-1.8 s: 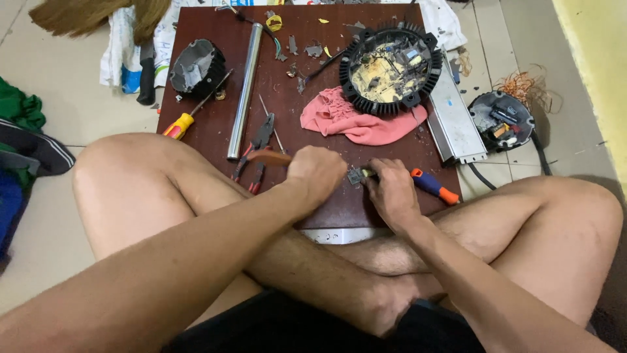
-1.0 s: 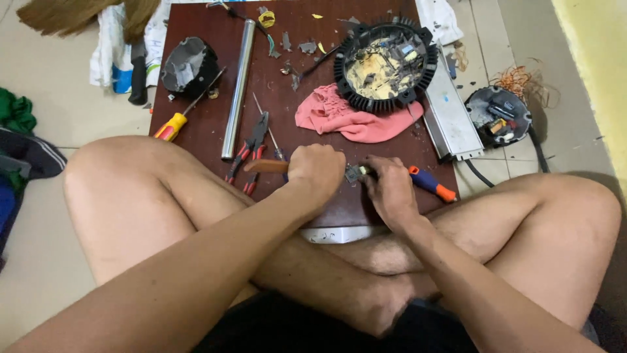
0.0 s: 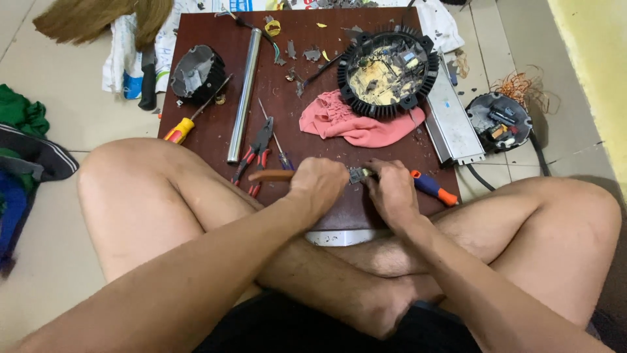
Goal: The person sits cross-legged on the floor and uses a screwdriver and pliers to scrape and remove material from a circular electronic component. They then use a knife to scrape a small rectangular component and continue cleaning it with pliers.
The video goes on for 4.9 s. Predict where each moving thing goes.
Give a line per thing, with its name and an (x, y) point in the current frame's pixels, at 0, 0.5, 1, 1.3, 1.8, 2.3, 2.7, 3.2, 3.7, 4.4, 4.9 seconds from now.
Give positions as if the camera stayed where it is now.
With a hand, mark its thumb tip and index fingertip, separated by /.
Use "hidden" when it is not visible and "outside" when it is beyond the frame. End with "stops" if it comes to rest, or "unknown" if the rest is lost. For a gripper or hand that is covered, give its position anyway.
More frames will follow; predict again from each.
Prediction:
wooden-handled knife: (295, 176) (288, 167) (284, 168) (282, 175) (290, 172) (288, 175) (274, 170) (296, 140) stops
small rectangular circuit board: (362, 174) (361, 175) (360, 174) (359, 175) (358, 174) (359, 173) (359, 172) (357, 174) (358, 197) (355, 199) (369, 195)
left hand: (328, 179)/(329, 182) (325, 171)/(325, 175) (322, 170)/(321, 177) (320, 173)/(318, 181) (327, 170)/(326, 175) (324, 169)/(321, 174) (311, 160)/(308, 163) (353, 174)/(347, 169) (352, 190)/(347, 190) (351, 195)/(344, 191) (334, 177)/(328, 171)
right hand: (367, 180)/(362, 166) (366, 180)/(362, 167) (365, 180)/(361, 167) (365, 181)/(360, 167) (363, 180)/(360, 168) (365, 180)/(360, 166) (363, 183)/(370, 173) (356, 187)/(362, 160) (359, 183)/(361, 181) (362, 188)/(365, 190) (362, 179)/(360, 182)

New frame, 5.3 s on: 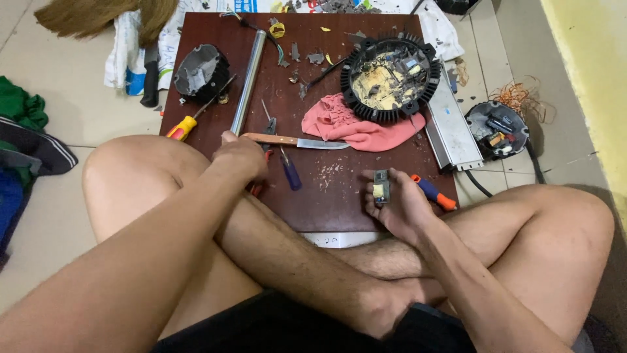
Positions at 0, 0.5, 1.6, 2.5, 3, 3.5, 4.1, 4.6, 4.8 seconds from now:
small rectangular circuit board: (381, 187) (393, 177) (394, 181) (409, 183) (401, 186) (394, 191) (398, 179) (483, 139) (475, 141)
red and black pliers: (263, 153) (267, 147) (353, 177) (368, 206) (343, 167) (317, 170) (317, 178) (314, 173) (318, 171)
left hand: (263, 161)/(240, 150) (266, 150)/(250, 145) (340, 190)/(330, 192) (371, 221)/(374, 228) (332, 167)/(331, 159) (310, 171)/(310, 162) (311, 183)/(312, 176) (307, 177)/(307, 172) (314, 184)/(309, 170)
right hand: (390, 168)/(365, 174) (404, 166)/(393, 171) (402, 166)/(400, 171) (413, 164)/(406, 178) (403, 159)/(394, 166) (388, 176)/(379, 161) (369, 174)/(369, 173) (494, 118)/(493, 114) (502, 120)/(485, 123)

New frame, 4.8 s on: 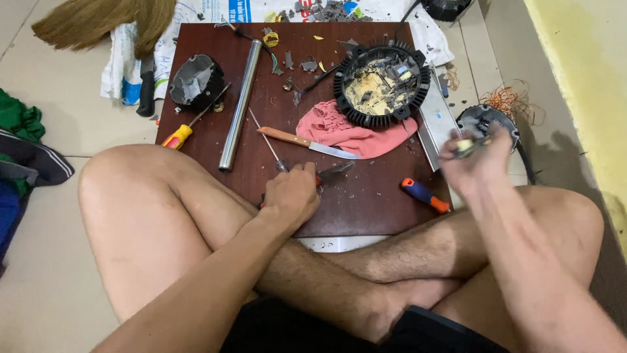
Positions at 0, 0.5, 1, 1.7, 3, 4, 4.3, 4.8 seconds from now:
small rectangular circuit board: (468, 146) (391, 188) (391, 191) (399, 191) (396, 192) (385, 196) stops
red and black pliers: (313, 179) (341, 189) (350, 194) (357, 217) (352, 187) (342, 185) stops
left hand: (310, 192)/(306, 178) (329, 195)/(331, 184) (343, 204)/(338, 194) (354, 227)/(363, 232) (347, 180)/(344, 177) (337, 182)/(337, 177) (341, 179)/(341, 170) (341, 175)/(339, 169)
right hand: (494, 126)/(478, 129) (401, 174)/(389, 176) (396, 177)/(386, 177) (421, 164)/(397, 182) (405, 170)/(397, 178) (394, 170)/(379, 184) (389, 178)/(376, 190) (389, 175)/(379, 192)

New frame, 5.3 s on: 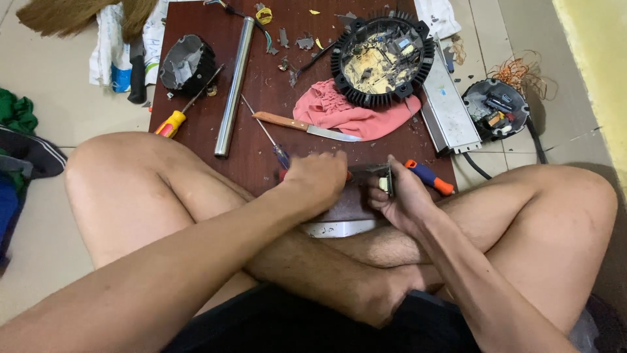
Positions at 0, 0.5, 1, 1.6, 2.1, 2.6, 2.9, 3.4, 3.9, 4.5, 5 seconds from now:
small rectangular circuit board: (386, 182) (390, 179) (373, 182) (510, 106) (394, 173) (375, 167) (375, 166) (380, 161) (381, 160) (376, 160) (378, 165)
red and black pliers: (341, 175) (330, 158) (318, 171) (319, 179) (319, 170) (319, 172) (320, 171) (326, 162) (343, 171) (337, 165) (328, 169)
left hand: (330, 178)/(334, 169) (322, 168)/(323, 154) (317, 180)/(313, 165) (317, 189)/(316, 176) (317, 179)/(315, 171) (316, 180)/(314, 171) (315, 179)/(314, 171) (324, 173)/(319, 171) (341, 178)/(338, 185) (330, 177)/(325, 162) (338, 181)/(325, 165)
right hand: (391, 153)/(386, 171) (401, 153)/(387, 167) (379, 175)/(367, 172) (529, 84)/(520, 80) (397, 158)/(386, 158) (385, 166)/(374, 151) (382, 166)/(373, 150) (385, 160)/(384, 147) (380, 162)/(389, 149) (378, 165)/(382, 150) (380, 169)/(385, 153)

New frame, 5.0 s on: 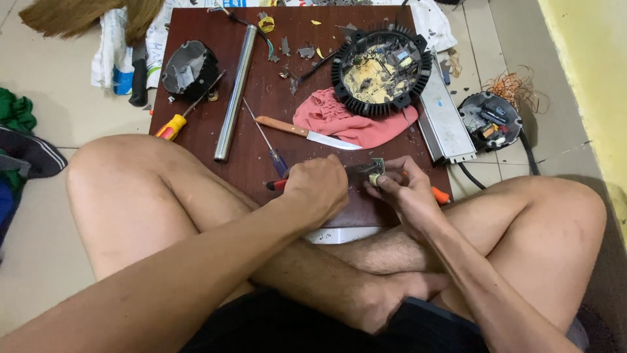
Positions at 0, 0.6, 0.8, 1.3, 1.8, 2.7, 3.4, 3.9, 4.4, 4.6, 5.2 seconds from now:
small rectangular circuit board: (376, 174) (376, 189) (376, 191) (379, 181) (367, 176) (367, 176) (363, 179) stops
red and black pliers: (327, 176) (333, 186) (332, 187) (315, 165) (303, 173) (298, 182) stops
thin screwdriver with dark blue handle: (271, 150) (271, 150) (271, 150) (271, 150) (271, 150) (263, 135) (342, 198) (336, 207) (332, 215) (335, 222) (339, 220)
left hand: (337, 188)/(323, 172) (337, 198)/(326, 188) (336, 193)/(327, 186) (316, 172)/(310, 168) (301, 178)/(295, 166) (282, 151)/(259, 140) (335, 222)/(337, 212) (327, 235)/(336, 221) (334, 237)/(332, 212) (337, 249)/(338, 220) (338, 248)/(340, 216)
right hand: (378, 177)/(383, 162) (375, 192)/(377, 182) (375, 193)/(379, 183) (384, 175)/(382, 172) (375, 171)/(376, 166) (363, 169)/(377, 165) (375, 189)/(376, 176) (361, 188)/(371, 180) (370, 190)/(374, 185) stops

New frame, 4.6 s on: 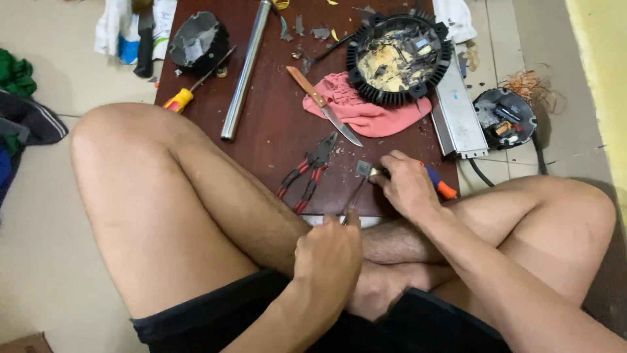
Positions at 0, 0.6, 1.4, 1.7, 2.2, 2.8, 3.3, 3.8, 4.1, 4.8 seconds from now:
small rectangular circuit board: (368, 171) (368, 171) (368, 172) (369, 170) (376, 160) (371, 162) (379, 157) (393, 158) (388, 159) (390, 163)
red and black pliers: (312, 167) (312, 167) (312, 167) (312, 167) (312, 167) (312, 167) (312, 167) (311, 167) (335, 165) (338, 161)
thin screwdriver with dark blue handle: (344, 211) (347, 210) (347, 207) (349, 205) (330, 174) (336, 179) (325, 170) (342, 186) stops
left hand: (343, 239)/(345, 209) (344, 238)/(347, 206) (347, 229)/(350, 205) (351, 227)/(352, 199) (332, 179)/(337, 167) (339, 185)/(342, 173) (326, 177)/(322, 172) (314, 176)/(299, 163) (322, 173)/(324, 163) (329, 158)/(329, 154)
right hand: (379, 180)/(384, 174) (378, 182)/(384, 176) (373, 180)/(383, 178) (375, 181)/(386, 179) (377, 175)/(390, 156) (382, 174)/(386, 164) (377, 169)/(386, 169) (388, 164)/(399, 155) (385, 164)/(394, 147) (396, 155)/(392, 159)

